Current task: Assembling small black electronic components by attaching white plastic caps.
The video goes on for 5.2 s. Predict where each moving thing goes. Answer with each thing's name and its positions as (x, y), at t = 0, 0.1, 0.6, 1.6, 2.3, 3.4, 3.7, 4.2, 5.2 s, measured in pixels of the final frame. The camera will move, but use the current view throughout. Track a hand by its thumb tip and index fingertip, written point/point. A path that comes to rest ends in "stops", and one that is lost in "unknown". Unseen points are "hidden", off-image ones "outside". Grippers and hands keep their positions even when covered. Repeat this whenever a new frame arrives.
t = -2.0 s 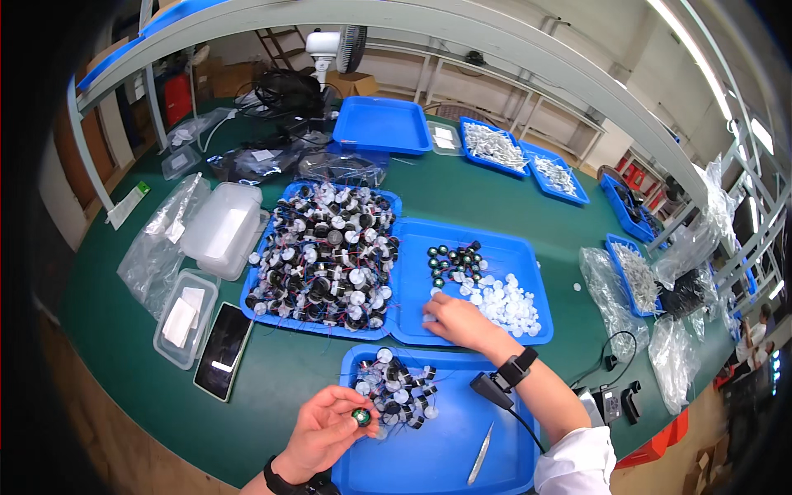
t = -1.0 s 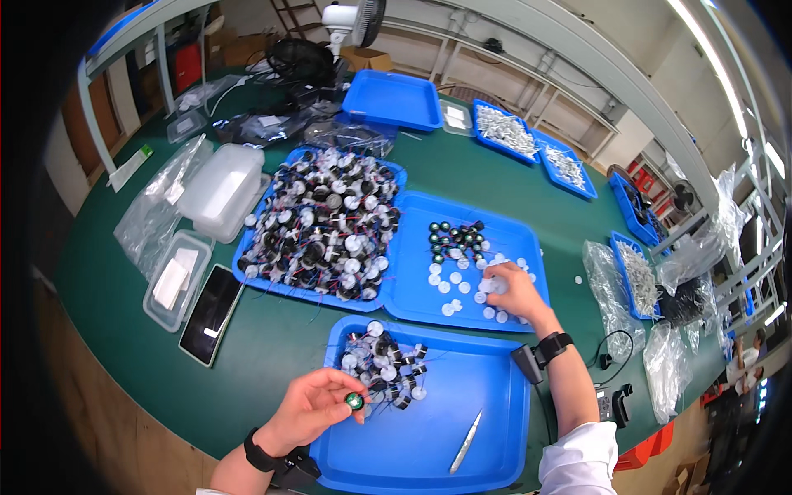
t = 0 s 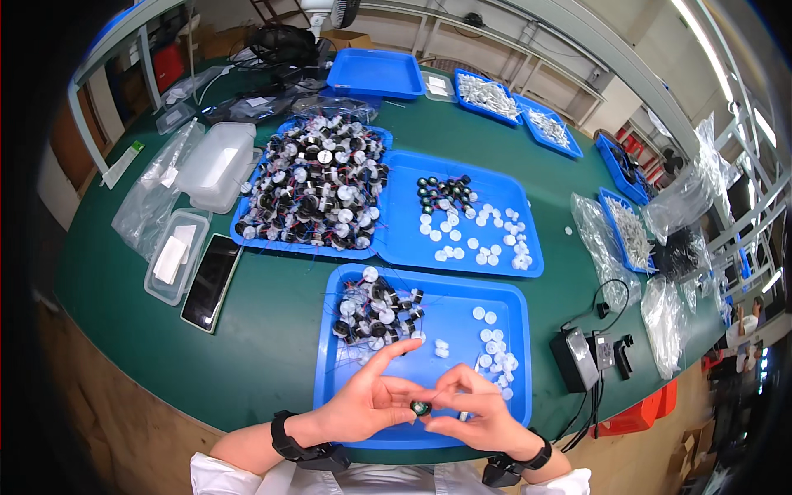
black round component with wires: (421, 407) hidden hidden (465, 431) hidden hidden hidden hidden hidden
white plastic cap: hidden hidden (426, 416) hidden (377, 419) (400, 384) (402, 391) (403, 395) (408, 398)
left hand: (414, 411)/(417, 345) (426, 420)/(428, 352) (437, 421)/(432, 361) (431, 428)/(436, 429) (371, 427)/(378, 411) (386, 387)/(408, 367) (391, 392)/(403, 376) (390, 398)/(410, 379) (399, 396)/(412, 385)
right hand: (431, 423)/(426, 392) (427, 429)/(420, 398) (442, 417)/(456, 405) (446, 433)/(454, 422) (454, 416)/(462, 411) (432, 406)/(440, 400) (434, 404)/(441, 401) (434, 404)/(440, 401) (433, 401)/(438, 395)

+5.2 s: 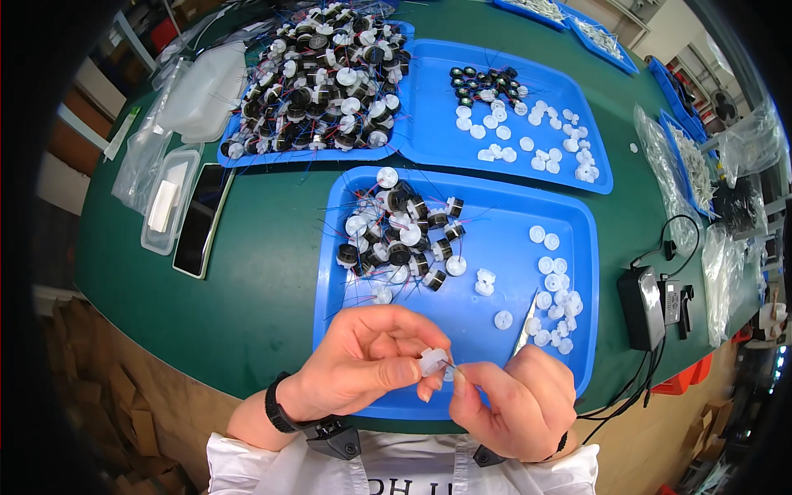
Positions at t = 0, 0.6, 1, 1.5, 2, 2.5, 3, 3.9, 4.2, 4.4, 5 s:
black round component with wires: hidden hidden hidden (479, 381) (482, 372) (472, 382) (468, 380) (470, 376) (456, 364) (447, 356) (458, 368)
white plastic cap: (433, 361) (436, 364) (435, 365) (432, 356) (427, 347) (425, 351) (426, 353) (427, 356) (432, 359) (430, 358) (459, 383)
left hand: (416, 364)/(440, 342) (414, 364)/(445, 342) (413, 375)/(444, 348) (411, 367)/(436, 334) (403, 352)/(433, 325) (403, 361)/(429, 330) (403, 362)/(427, 335) (404, 371)/(421, 342) (414, 378)/(425, 342) (430, 372)/(432, 339) (450, 388)/(458, 377)
right hand: (470, 368)/(477, 363) (467, 374)/(474, 364) (455, 377)/(461, 365) (454, 360)/(459, 349) (454, 357)/(466, 348) (446, 360)/(454, 347) (450, 362)/(458, 352) (452, 373)/(461, 356) (451, 372)/(450, 361) (464, 376)/(479, 345) (484, 372)/(492, 371)

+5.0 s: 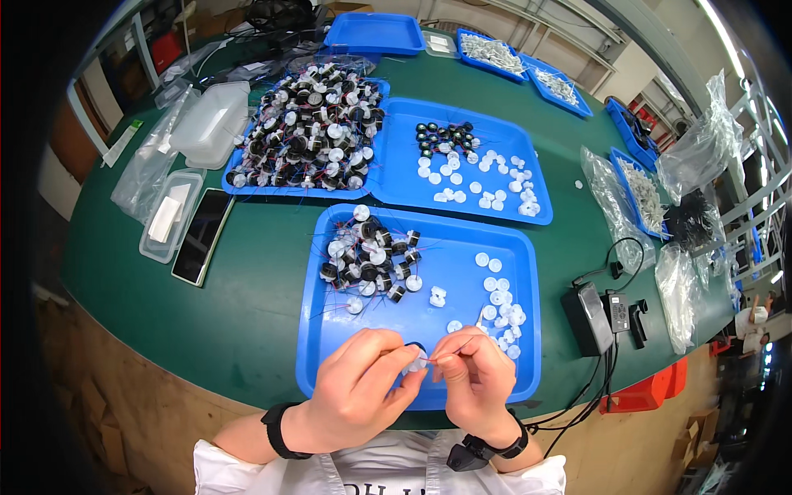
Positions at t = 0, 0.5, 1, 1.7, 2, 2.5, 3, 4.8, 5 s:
black round component with wires: (415, 350) (403, 382) (413, 392) (420, 399) (414, 410) (427, 408) (436, 424) (418, 399) (301, 192)
white plastic cap: (416, 363) (416, 388) (423, 401) (428, 407) (421, 420) (432, 419) (442, 433) hidden hidden
left hand: (410, 371)/(413, 352) (400, 391)/(415, 365) (408, 408)/(419, 374) (412, 412)/(427, 385) (403, 430)/(421, 392) (411, 423)/(421, 395) (421, 426)/(411, 403) (407, 394)/(422, 354) (309, 211)/(303, 192)
right hand: (435, 354)/(441, 354) (417, 393)/(423, 369) (426, 394)/(442, 385) (452, 414)/(442, 400) (431, 409)/(433, 400) (414, 425)/(429, 398) (419, 444)/(424, 415) (406, 415)/(418, 378) (465, 316)/(467, 288)

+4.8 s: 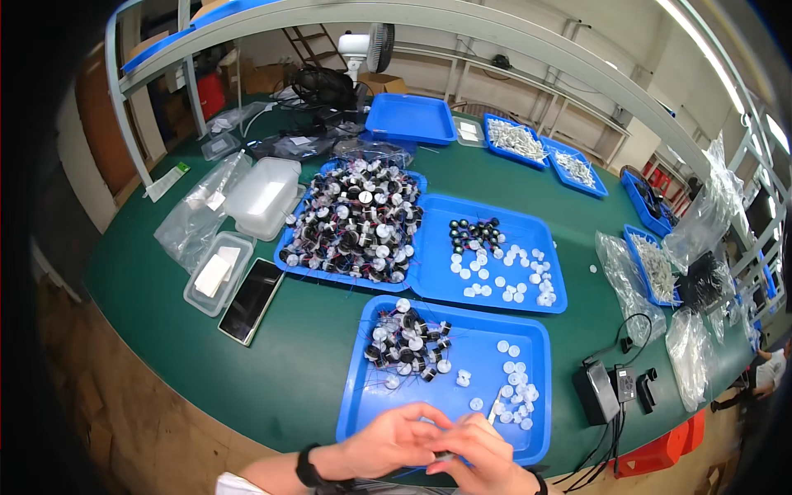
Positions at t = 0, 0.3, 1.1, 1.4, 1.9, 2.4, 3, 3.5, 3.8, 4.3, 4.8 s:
black round component with wires: (442, 453) (348, 279) hidden hidden hidden hidden hidden hidden hidden hidden hidden
white plastic cap: (425, 417) (425, 417) (425, 417) (418, 405) (408, 383) (405, 381) (401, 379) (407, 384) (400, 381) (387, 375) hidden
black round component with wires: hidden hidden hidden hidden hidden hidden (467, 251) (442, 247) (438, 243) (446, 229) (466, 440)
left hand: (433, 450)/(446, 419) (354, 296)/(350, 280) (401, 421)/(414, 407) (414, 431)/(430, 423) (404, 386)/(418, 381) (392, 388)/(399, 376) (389, 375)/(405, 366) (396, 386)/(413, 375) (393, 380)/(409, 371) (381, 371)/(395, 369) (436, 427)/(449, 411)
right hand: (431, 465)/(444, 436) (482, 390)/(485, 367) (460, 390)/(458, 367) (495, 405)/(484, 383) (454, 256)/(452, 247) (435, 246)/(434, 245) (477, 248)/(469, 241) (450, 256)/(442, 253) (446, 230)/(442, 225) (434, 238)/(437, 232) (446, 451)/(462, 426)

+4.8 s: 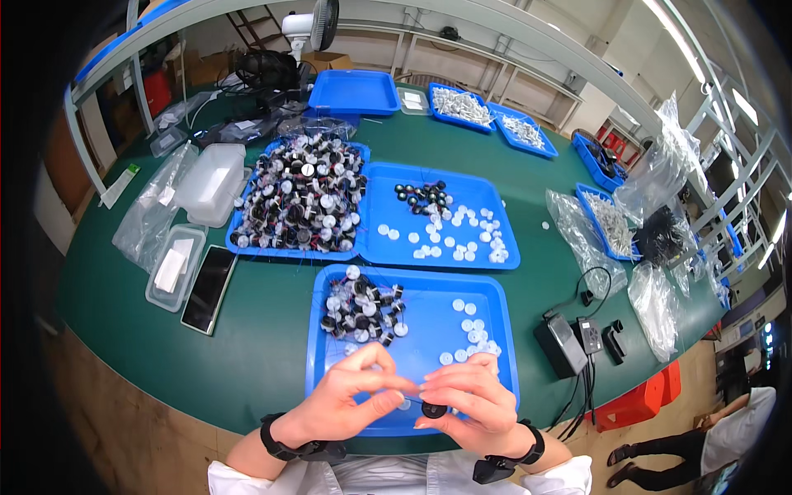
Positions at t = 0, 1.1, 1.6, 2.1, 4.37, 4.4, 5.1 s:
white plastic cap: hidden hidden (382, 362) (382, 371) (385, 378) stops
left hand: (401, 396)/(412, 379) (392, 375)/(405, 374) (365, 361)/(387, 347) (368, 375)/(388, 361) (371, 379)/(391, 372) stops
right hand: (416, 420)/(426, 393) (428, 418)/(434, 409) (412, 389)/(415, 385) (415, 391)/(414, 381) (417, 397)/(409, 383) (416, 397)/(409, 382) (414, 388)/(409, 383)

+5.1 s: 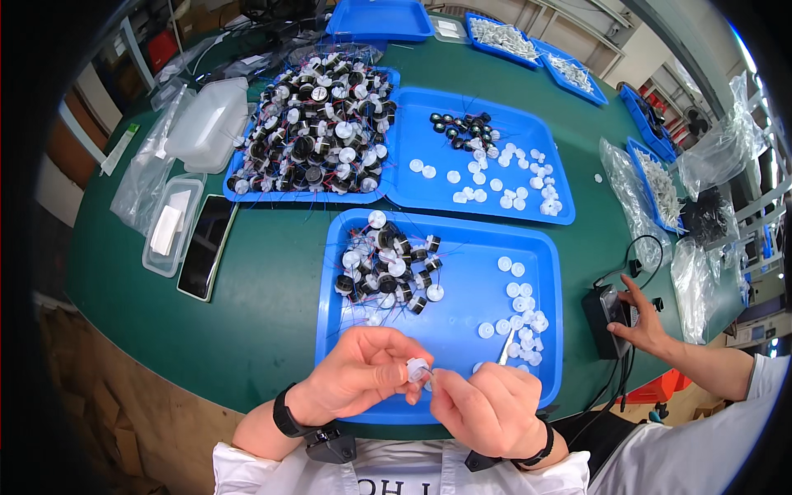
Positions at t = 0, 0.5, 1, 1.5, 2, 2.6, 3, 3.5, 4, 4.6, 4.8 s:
white plastic cap: (417, 369) (413, 372) (368, 352) (368, 347) (365, 347) (363, 347) (361, 346) (403, 347) (412, 352) stops
left hand: (399, 368)/(425, 357) (395, 369)/(421, 359) (365, 351)/(367, 337) (362, 348)/(371, 330) (362, 364)/(368, 347) (356, 327)/(366, 318) (362, 348)/(371, 328) (381, 339)/(407, 338) (393, 351)/(411, 340) stops
right hand: (450, 376)/(446, 374) (440, 385)/(438, 373) (411, 380)/(422, 363) (406, 374)/(413, 355) (410, 372)/(421, 369) (413, 369)/(424, 342) (406, 371)/(415, 356) (424, 360)/(427, 348) (437, 367)/(433, 349) (436, 365)/(441, 341) (445, 365)/(443, 350)

